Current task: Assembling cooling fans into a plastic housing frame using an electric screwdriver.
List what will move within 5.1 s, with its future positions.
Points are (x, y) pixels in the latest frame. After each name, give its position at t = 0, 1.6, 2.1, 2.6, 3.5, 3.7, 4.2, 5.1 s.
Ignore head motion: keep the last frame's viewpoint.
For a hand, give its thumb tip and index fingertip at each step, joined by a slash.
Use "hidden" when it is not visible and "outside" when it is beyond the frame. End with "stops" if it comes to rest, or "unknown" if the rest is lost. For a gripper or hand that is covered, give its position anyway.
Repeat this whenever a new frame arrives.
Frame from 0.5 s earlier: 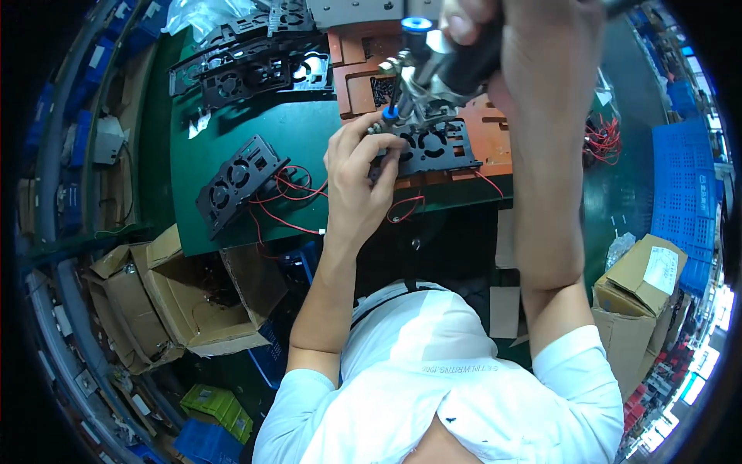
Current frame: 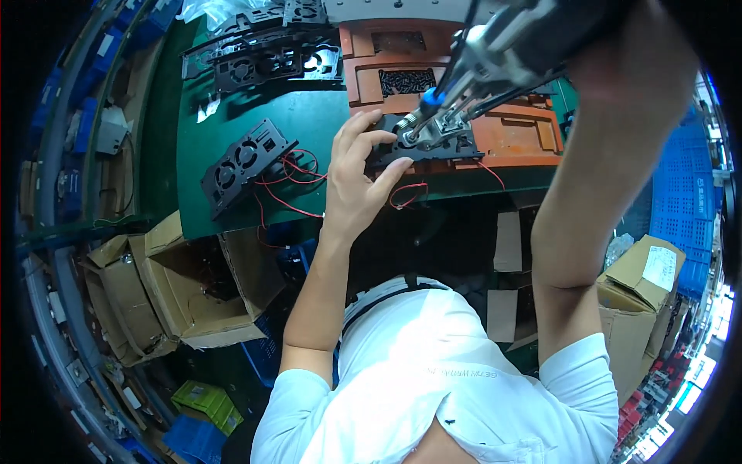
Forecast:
electric screwdriver: (516, 49) (451, 84) (500, 25) outside outside stops
black dual-fan housing frame: (429, 139) (431, 144) (426, 137) (307, 102) (242, 158) stops
left hand: (405, 166)/(389, 137) (411, 175)/(390, 132) (416, 165)/(401, 108) (299, 147)/(266, 79) unknown

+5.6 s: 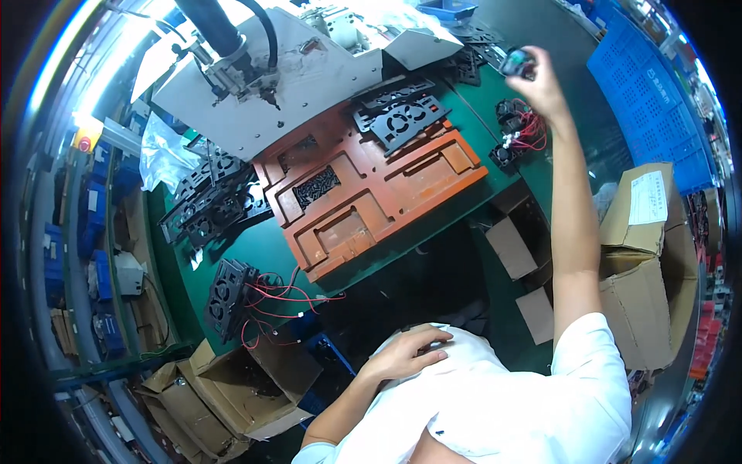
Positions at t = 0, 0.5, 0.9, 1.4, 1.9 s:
small black cooling fan with red wire: (515, 63) (632, 5) (545, 107) (358, 254) (332, 243)
small black cooling fan with red wire: (524, 67) (639, 9) (559, 114) (364, 237) (369, 230)
left hand: (446, 354)/(450, 338) (452, 348)/(455, 332) (442, 345)/(446, 330) (368, 271)/(352, 232) (342, 257)/(321, 226)

